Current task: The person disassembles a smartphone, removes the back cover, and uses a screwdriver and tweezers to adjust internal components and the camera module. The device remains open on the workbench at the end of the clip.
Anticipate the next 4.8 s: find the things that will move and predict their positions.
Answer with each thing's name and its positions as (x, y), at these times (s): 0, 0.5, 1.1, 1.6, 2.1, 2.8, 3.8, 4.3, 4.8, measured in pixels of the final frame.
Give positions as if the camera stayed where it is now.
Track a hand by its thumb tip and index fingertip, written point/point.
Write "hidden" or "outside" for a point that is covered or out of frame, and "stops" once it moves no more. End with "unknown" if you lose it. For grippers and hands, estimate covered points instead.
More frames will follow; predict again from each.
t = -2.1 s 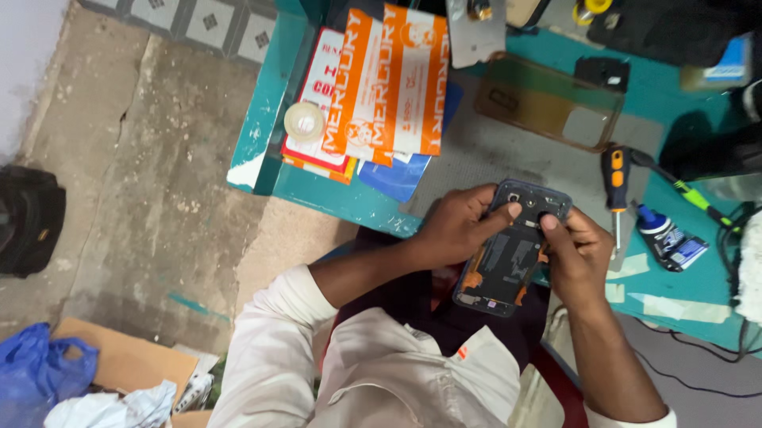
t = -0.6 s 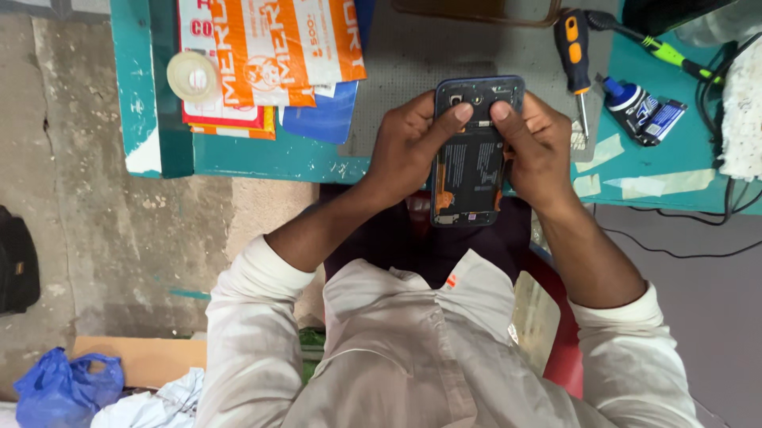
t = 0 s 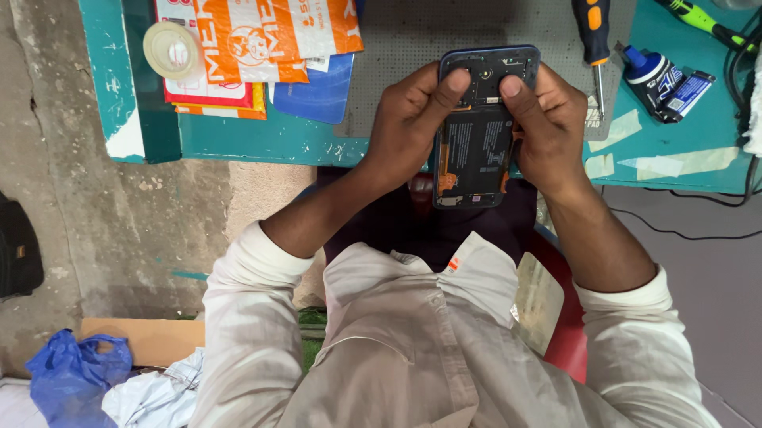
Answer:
opened smartphone with exposed battery: (480, 128) (476, 127) (477, 129) (478, 126) (479, 128) (480, 136) (473, 153) (478, 141) (480, 130)
left hand: (458, 81)/(482, 83) (457, 80)/(477, 86) (456, 81)/(478, 85) (470, 94)/(484, 80) (472, 98)/(481, 82) (482, 100)/(481, 73) (484, 113)/(479, 94) (485, 101)/(482, 80) (466, 87)/(475, 83)
right hand: (511, 81)/(490, 85) (507, 82)/(489, 90) (506, 89)/(489, 98) (510, 87)/(490, 92) (509, 86)/(492, 92) (508, 87)/(493, 88) (503, 103)/(484, 104) (509, 86)/(492, 86) (504, 83)/(489, 90)

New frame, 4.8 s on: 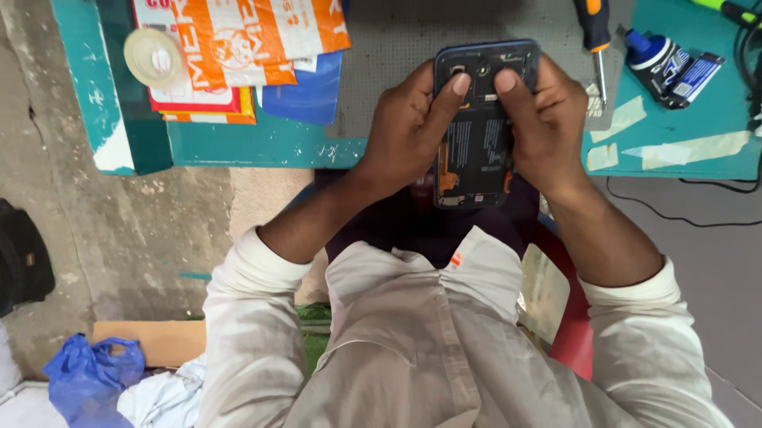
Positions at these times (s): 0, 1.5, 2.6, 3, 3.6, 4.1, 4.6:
opened smartphone with exposed battery: (480, 126) (476, 113) (463, 77) (477, 79) (462, 93) (461, 88) (453, 77)
blue phone back cover with grey inside: (305, 95) (305, 95) (305, 95) (305, 95) (326, 69) (322, 73) (310, 63)
left hand: (464, 81)/(474, 75) (471, 96)/(467, 80) (433, 58)/(441, 38) (362, 110)/(341, 87) (343, 117)/(297, 72) (335, 115)/(304, 83) (320, 117)/(303, 99)
right hand: (504, 76)/(490, 83) (487, 86)/(491, 70) (456, 150)/(505, 45) (498, 145)/(531, 41) (490, 150)/(510, 33) (487, 140)/(542, 9) (459, 139)/(506, 13)

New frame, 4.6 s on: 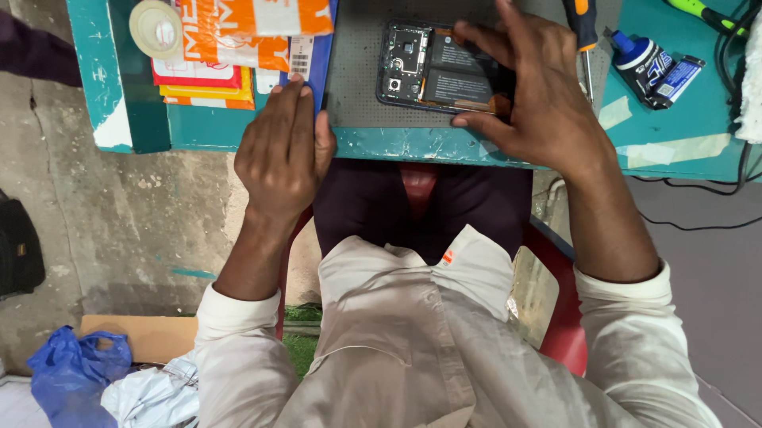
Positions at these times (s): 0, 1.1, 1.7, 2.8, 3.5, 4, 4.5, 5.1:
opened smartphone with exposed battery: (450, 69) (467, 68) (465, 66) (465, 68) (462, 68) (469, 67) (469, 66) (462, 68)
small black phone component: hidden hidden hidden (531, 73) (549, 51) (645, 57) hidden hidden
left hand: (321, 107)/(305, 89) (455, 119)/(446, 37) (458, 117)/(450, 40) (458, 112)/(446, 36) (453, 116)/(442, 40) (454, 118)/(452, 45) (448, 118)/(451, 43) (444, 119)/(447, 41)
right hand: (457, 130)/(501, 5) (480, 126)/outside (484, 119)/(565, 17) (538, 39)/(538, 46) (580, 27)/(574, 32) (637, 40)/(632, 44) (608, 48)/(604, 38) (521, 87)/(513, 49)

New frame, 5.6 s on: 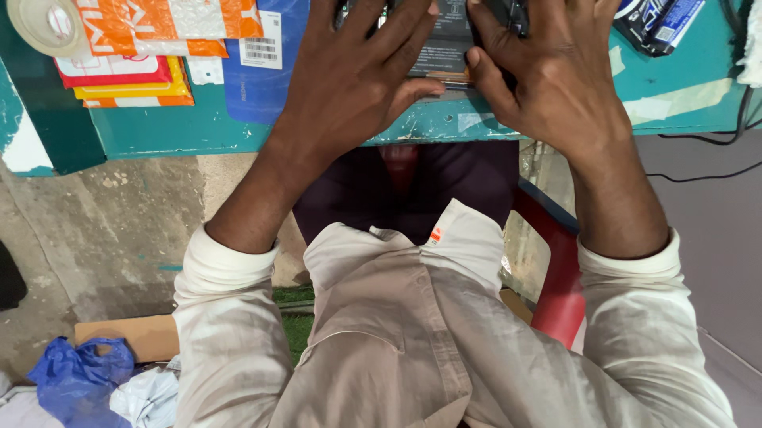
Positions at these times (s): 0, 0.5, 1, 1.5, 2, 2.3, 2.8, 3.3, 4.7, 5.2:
opened smartphone with exposed battery: (441, 40) (441, 42) (444, 41) (446, 42) (445, 48) (449, 66) (453, 68) (454, 66) (454, 49) (453, 50)
left hand: (425, 101)/(416, 14) (426, 108)/(416, 14) (429, 105)/(420, 16) (436, 101)/(420, 16) (440, 102)/(427, 12) (447, 120)/(434, 38) (449, 124)/(438, 39) (449, 121)/(439, 36) (447, 106)/(439, 20) (450, 107)/(441, 17)
right hand: (489, 62)/(479, 20) (482, 103)/(499, 26) (489, 115)/(513, 33) unknown

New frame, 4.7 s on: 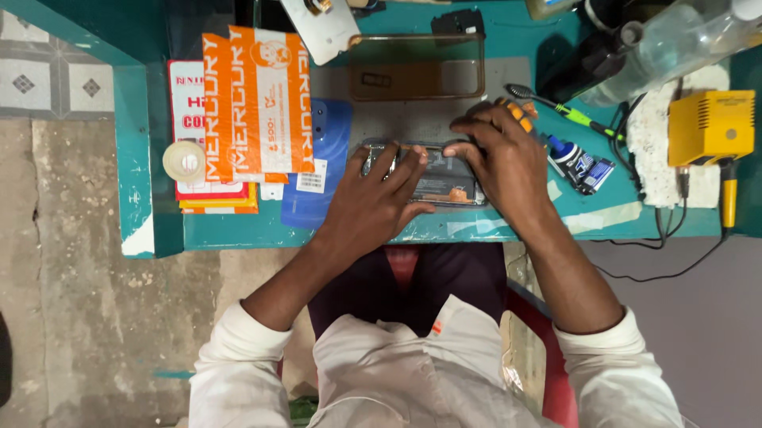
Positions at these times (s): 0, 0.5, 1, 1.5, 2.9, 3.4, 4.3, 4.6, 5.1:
opened smartphone with exposed battery: (431, 175) (429, 176) (429, 166) (431, 165) (427, 160) (430, 163) (419, 161) (423, 170) (431, 170)
blue phone back cover with grey inside: (319, 164) (319, 164) (319, 164) (319, 164) (316, 167) (302, 159) (354, 143) (368, 140) (368, 139)
left hand: (429, 212)/(420, 158) (431, 212)/(422, 156) (429, 206)/(416, 157) (422, 202)/(410, 157) (345, 205)/(295, 175) (305, 194)/(293, 181) (332, 164)/(342, 150) (345, 177)/(349, 157) (353, 186)/(351, 152)
right hand: (446, 152)/(459, 125) (444, 150)/(456, 125) (451, 147)/(458, 133) (447, 191)/(451, 146) (453, 167)/(450, 148) (455, 168)/(455, 152) (414, 208)/(422, 138) (414, 197)/(423, 150) (420, 188)/(426, 157)

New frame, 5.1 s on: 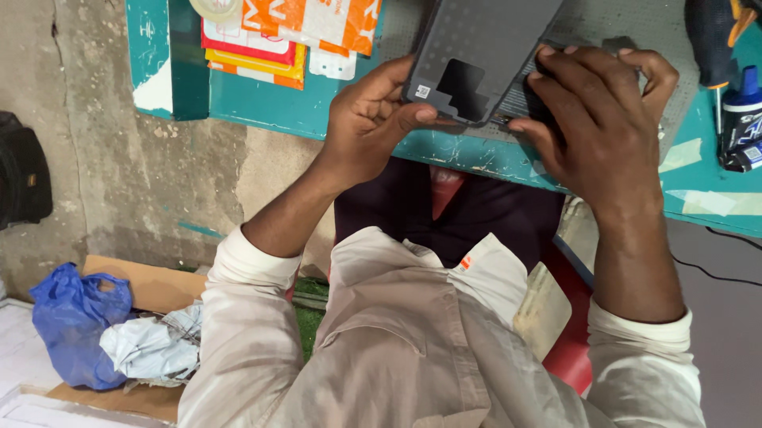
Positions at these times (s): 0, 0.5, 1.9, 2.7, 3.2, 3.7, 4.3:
opened smartphone with exposed battery: (522, 93) (513, 91) (412, 12) stops
blue phone back cover with grey inside: (479, 50) (448, 48) (485, 60) (590, 104) (616, 104) (624, 76) (625, 80)
black and orange screwdriver: (714, 50) (714, 50) hidden hidden outside (722, 150) (664, 168)
left hand: (428, 110)/(436, 55) (417, 103)/(414, 49) (435, 131)/(444, 88) (537, 155)/(541, 82) (593, 148)/(651, 54) (603, 127)/(655, 20) (589, 145)/(672, 30)
right hand: (514, 129)/(539, 85) (509, 152)/(551, 74) (584, 78)/(626, 32) unknown

